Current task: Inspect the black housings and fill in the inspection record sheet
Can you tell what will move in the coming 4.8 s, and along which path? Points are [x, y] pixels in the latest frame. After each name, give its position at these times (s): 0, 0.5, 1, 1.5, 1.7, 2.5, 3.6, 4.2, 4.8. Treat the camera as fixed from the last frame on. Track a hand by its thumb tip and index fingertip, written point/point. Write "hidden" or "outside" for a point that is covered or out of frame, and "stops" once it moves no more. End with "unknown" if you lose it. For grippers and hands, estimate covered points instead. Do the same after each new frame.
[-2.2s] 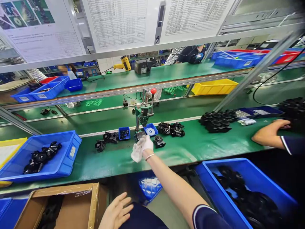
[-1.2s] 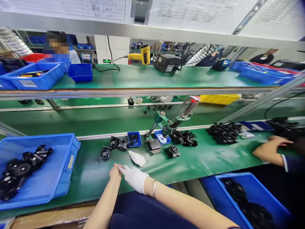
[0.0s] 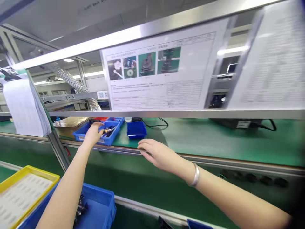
small white label: hidden hidden hidden hidden hidden [100, 122] [102, 119] [99, 119] [95, 118]
left hand: [103, 130]/[103, 126] [106, 129]/[106, 128] [103, 122]/[105, 124] [98, 125]/[99, 120] [98, 125]/[99, 120] [98, 123]/[98, 119] [103, 129]/[105, 121] [101, 127]/[102, 120] [97, 124]/[99, 119]
right hand: [142, 152]/[138, 150] [111, 125]/[110, 126] [109, 126]/[107, 128] [102, 131]/[104, 129] [101, 137]/[100, 132] [105, 126]/[110, 128] [110, 129]/[107, 130] [108, 132]/[111, 134] [99, 121]/[105, 125]

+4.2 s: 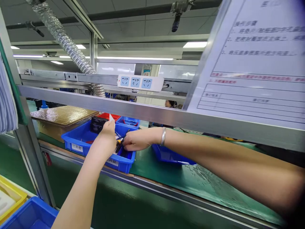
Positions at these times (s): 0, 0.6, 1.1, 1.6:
left hand: [112, 134]/[116, 122] [109, 130]/[113, 119] [118, 128]/[116, 123] [111, 124]/[111, 119]
right hand: [126, 148]/[130, 153] [113, 124]/[120, 133] [120, 128]/[124, 133] [113, 129]/[112, 131]

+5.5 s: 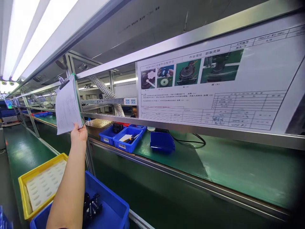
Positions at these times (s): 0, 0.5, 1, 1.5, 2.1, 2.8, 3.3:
green clipboard with record sheets: [68, 106] [83, 147] [106, 207] hidden hidden hidden hidden

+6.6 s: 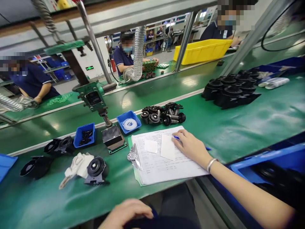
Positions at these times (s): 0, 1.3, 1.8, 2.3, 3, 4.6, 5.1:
blue ballpoint pen: [190, 142] [179, 137] stops
black pump housing with rotor: [97, 170] [111, 165] [110, 165] [108, 164] [106, 166] [119, 166] [98, 173]
black pump cover with nozzle: hidden hidden hidden hidden hidden outside [122, 180]
white sealing ring: hidden [126, 124] [109, 155] [110, 160] [107, 163] hidden hidden
left hand: [134, 228]/[140, 204] [117, 172]/[105, 146] [103, 163]/[105, 162] [103, 164]/[104, 164] [113, 175]/[101, 151] [123, 173]/[113, 154] [103, 180]/[91, 157]
right hand: [174, 139]/[174, 135] [126, 120]/[128, 123] [113, 157]/[113, 157] [115, 171]/[116, 159] [113, 161]/[110, 149] [292, 167]/outside [133, 180]/[128, 180]

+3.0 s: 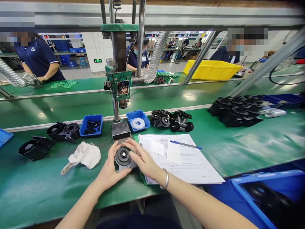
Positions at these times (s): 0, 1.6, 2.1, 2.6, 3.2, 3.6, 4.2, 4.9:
black pump housing with rotor: [124, 158] [132, 161] [112, 165] [97, 167] [108, 171] [102, 169] [101, 167] [120, 132]
black pump cover with nozzle: hidden outside [138, 176] [123, 174] [108, 162] [108, 161] [107, 160] [118, 121]
left hand: [127, 169]/[116, 143] [134, 169]/[125, 149] [116, 173]/[103, 148] [101, 176]/[91, 151] [116, 179]/[107, 156] [115, 178]/[106, 155] [114, 178]/[102, 153] [121, 137]/[113, 119]
right hand: [132, 155]/[129, 143] outside [150, 178]/[143, 176] [121, 180]/[122, 168] [107, 164]/[105, 155] [102, 164]/[102, 157] [102, 166]/[102, 155] outside

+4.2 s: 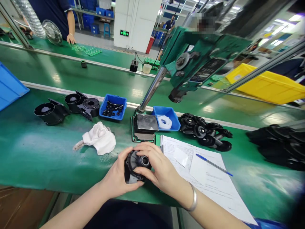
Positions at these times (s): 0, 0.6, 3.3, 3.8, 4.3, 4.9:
green clipboard with record sheets: [203, 175] [203, 175] [203, 175] [203, 175] [208, 193] [212, 199]
blue ballpoint pen: [214, 165] [214, 165] [214, 165] [214, 165] [214, 165] [199, 174]
black pump housing with rotor: [133, 170] [171, 136] outside outside hidden hidden
black pump cover with nozzle: [139, 163] [172, 119] outside outside hidden hidden
left hand: [139, 182]/[132, 150] [173, 144]/[165, 113] outside unknown

